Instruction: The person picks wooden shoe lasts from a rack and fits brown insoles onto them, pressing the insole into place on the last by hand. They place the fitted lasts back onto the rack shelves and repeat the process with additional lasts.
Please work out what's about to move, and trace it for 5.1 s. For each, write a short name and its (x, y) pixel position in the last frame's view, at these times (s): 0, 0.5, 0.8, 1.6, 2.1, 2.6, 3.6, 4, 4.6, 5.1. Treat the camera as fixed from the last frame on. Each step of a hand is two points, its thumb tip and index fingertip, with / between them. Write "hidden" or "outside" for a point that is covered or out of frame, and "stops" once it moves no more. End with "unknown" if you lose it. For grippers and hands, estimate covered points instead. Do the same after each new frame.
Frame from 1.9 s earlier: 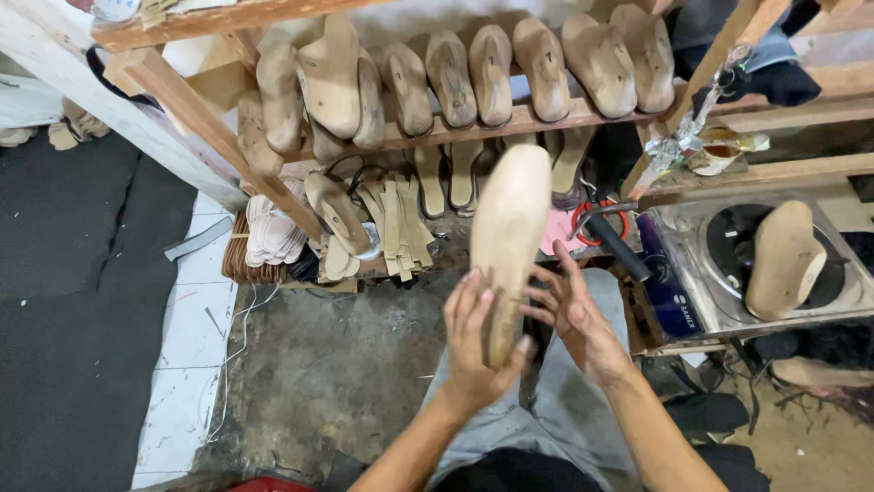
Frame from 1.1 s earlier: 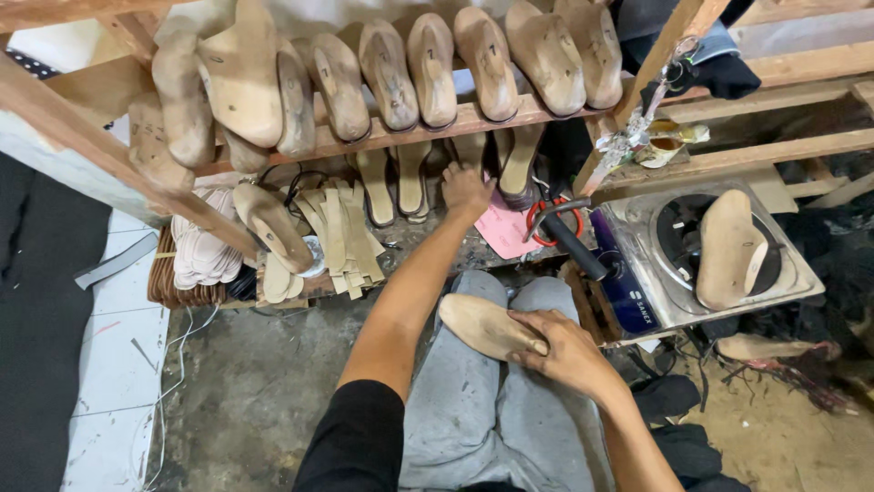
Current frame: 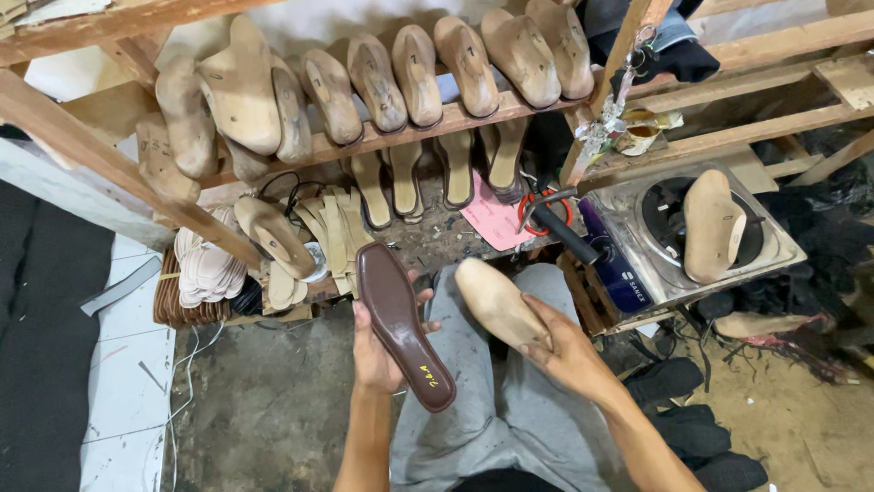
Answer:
wooden shoe last: (503, 306) (499, 323) (499, 330) (473, 269) (469, 281) (493, 309) (516, 291) (504, 284) (492, 284) (492, 286)
brown insole: (403, 325) (481, 320) (477, 324) hidden hidden (472, 298) (513, 286) (497, 290) (485, 292) (483, 291)
left hand: (358, 306)/(394, 272) (448, 301)/(486, 263) (499, 341)/(494, 261) (434, 225)/(470, 212) (432, 257)/(472, 233) (451, 298)/(493, 249) (520, 276)/(525, 254) (468, 316)/(455, 269) (458, 325)/(449, 285) (457, 329)/(449, 287)
right hand: (523, 351)/(522, 297) (502, 379)/(529, 316) (502, 392)/(534, 330) (508, 356)/(518, 301) (520, 363)/(504, 330) (533, 405)/(509, 350) (549, 330)/(509, 301) (554, 331)/(489, 302) (456, 232)/(450, 228) (433, 253)/(432, 247)

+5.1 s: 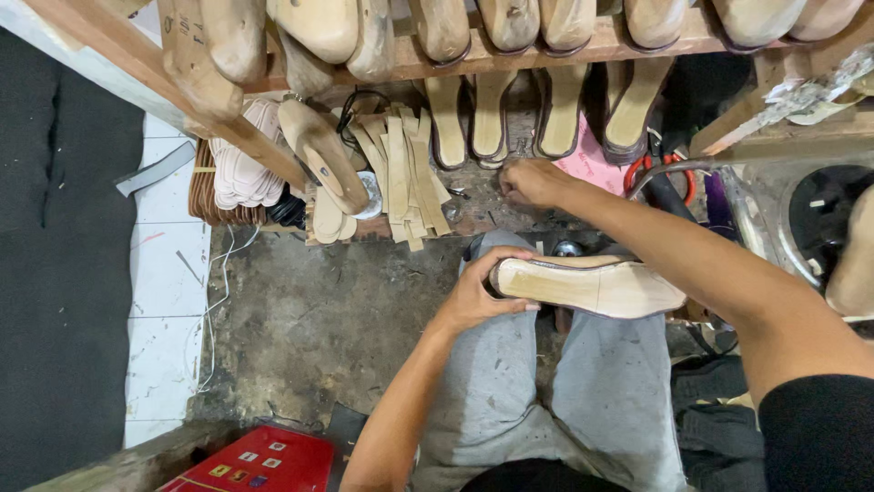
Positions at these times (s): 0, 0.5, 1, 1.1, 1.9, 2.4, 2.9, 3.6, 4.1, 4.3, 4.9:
wooden shoe last: (584, 268) (589, 278) (615, 278) (618, 278) (612, 277) (615, 273) (609, 264) stops
brown insole: (587, 287) (591, 285) (612, 285) (614, 285) (612, 284) (612, 277) (608, 282) (612, 278) (612, 279) (609, 277) (608, 272)
black-handled hammer: (665, 194) (665, 194) (665, 194) (665, 194) (665, 194) (665, 194) (674, 183) (601, 277) (614, 271) (620, 271) (605, 265)
left hand: (530, 308)/(529, 257) (539, 301)/(538, 251) (551, 306)/(546, 255) (551, 306)/(546, 255) (550, 305)/(543, 254) (550, 297)/(544, 248) (549, 297)/(547, 245) (547, 294)/(545, 245) stops
right hand: (506, 201)/(505, 193) (546, 227)/(534, 220) (558, 278)/(553, 265) (557, 268)/(554, 257) (548, 263)/(548, 252) (548, 263)/(546, 244) (670, 210)/(692, 176) (597, 301)/(601, 293) (600, 294)/(602, 292) (600, 293)/(600, 288) (604, 285)/(609, 288)

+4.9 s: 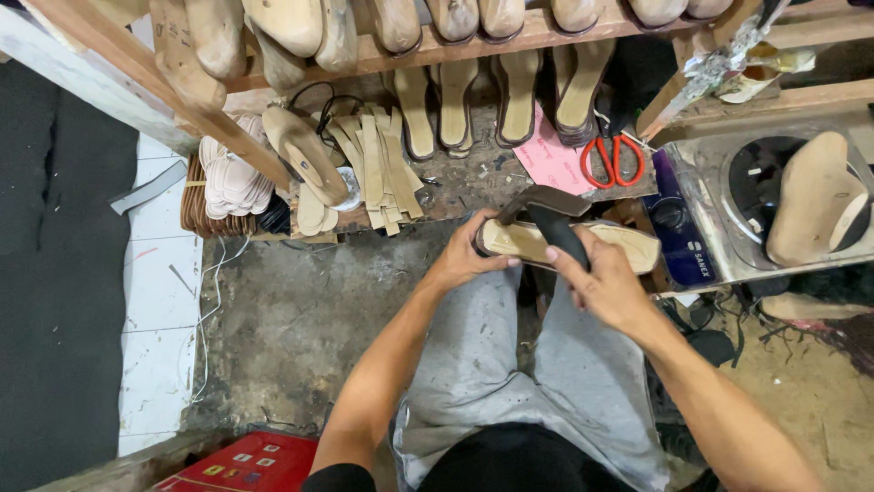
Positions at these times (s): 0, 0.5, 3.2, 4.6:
wooden shoe last: (568, 241) (552, 251) hidden hidden
brown insole: (568, 245) (552, 253) hidden hidden
black-handled hammer: (557, 230) (630, 178) (623, 181) (623, 181)
left hand: (514, 263)/(509, 220) (545, 278)/(596, 243) (502, 289)/(480, 245) (523, 259)/(482, 211)
right hand: (557, 247)/(564, 253) (635, 202)/(651, 179) unknown

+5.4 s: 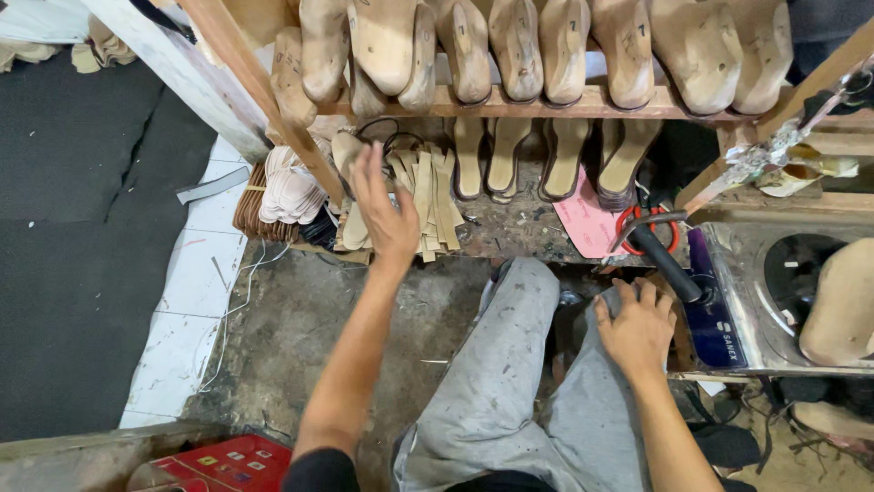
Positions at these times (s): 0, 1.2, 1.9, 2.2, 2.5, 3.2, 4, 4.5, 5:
wooden shoe last with cracked toe: (322, 46) (356, 173) (581, 315) (586, 312) (587, 311) (574, 307) (583, 310) (605, 343) (568, 313)
brown insole: hidden hidden hidden hidden hidden hidden (508, 233) (498, 264) (536, 311)
brown-edged tan insole: (564, 159) (564, 159) (564, 159) (566, 149) (545, 156) (544, 153) (580, 161) stops
left hand: (398, 189)/(377, 152) (346, 223)/(335, 210) (556, 202)/(557, 190) (587, 175)/(558, 161) (563, 177)/(539, 160) (569, 162)/(545, 157) (490, 253)/(510, 218) (460, 233)/(510, 210) (521, 273)/(556, 248)
right hand: (597, 302)/(618, 281) (595, 299)/(620, 271) (600, 343)/(607, 305) (597, 349)/(612, 308) (598, 348)/(612, 307) (587, 345)/(599, 303) (596, 348)/(613, 305) (599, 374)/(620, 335) (558, 372)/(601, 322)

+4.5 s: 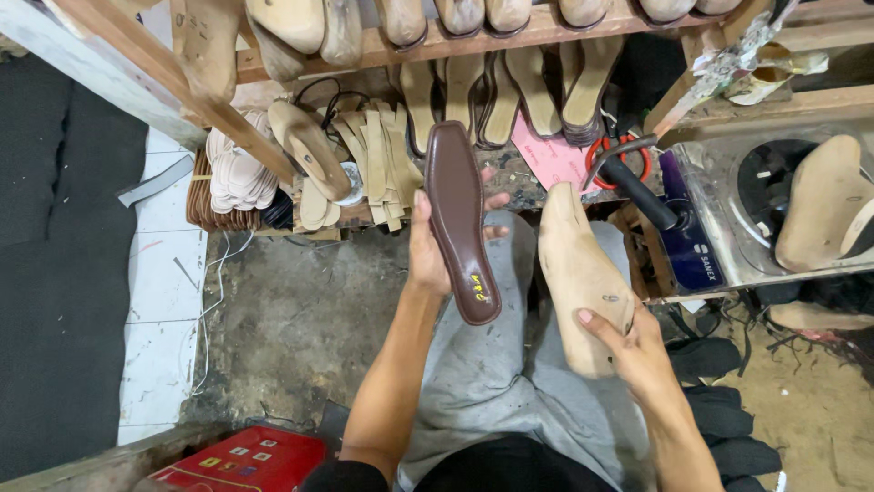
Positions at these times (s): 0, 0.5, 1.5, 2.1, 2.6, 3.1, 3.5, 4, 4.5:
wooden shoe last with cracked toe: (584, 284) (542, 262) (533, 266) (513, 209) (519, 227) (533, 255) (560, 244) (571, 246) (573, 245)
brown insole: (462, 221) (509, 264) (516, 268) hidden hidden (515, 243) (520, 234) (571, 242) (574, 240)
left hand: (414, 195)/(466, 159) (487, 228)/(521, 193) (515, 251)/(544, 208) (473, 161)/(524, 152) (484, 197)/(528, 171) (480, 216)/(546, 189) (553, 263)/(548, 198) (588, 259)/(629, 247) (586, 218)/(602, 197)
right hand: (581, 317)/(599, 274) (539, 324)/(577, 266) (539, 338)/(568, 280) (541, 307)/(559, 258) (562, 317)/(544, 281) (569, 356)/(552, 298) (587, 342)/(544, 292) (633, 279)/(656, 258) (596, 286)/(557, 245)

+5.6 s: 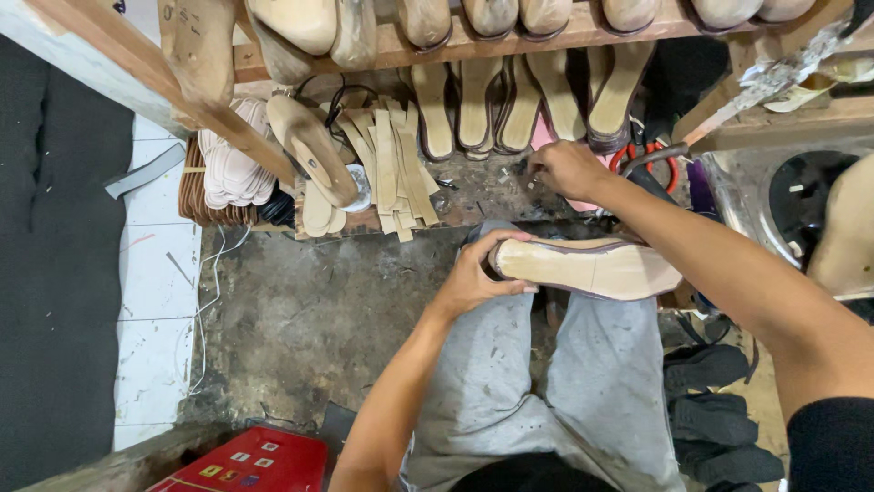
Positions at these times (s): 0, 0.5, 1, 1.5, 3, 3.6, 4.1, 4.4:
right hand: (539, 177)/(530, 171) (521, 178)/(520, 171) (550, 261)/(537, 247) (530, 247)/(530, 238) (513, 177)/(514, 160) (532, 238)/(534, 231) (528, 241)/(532, 230) (520, 247)/(524, 234)

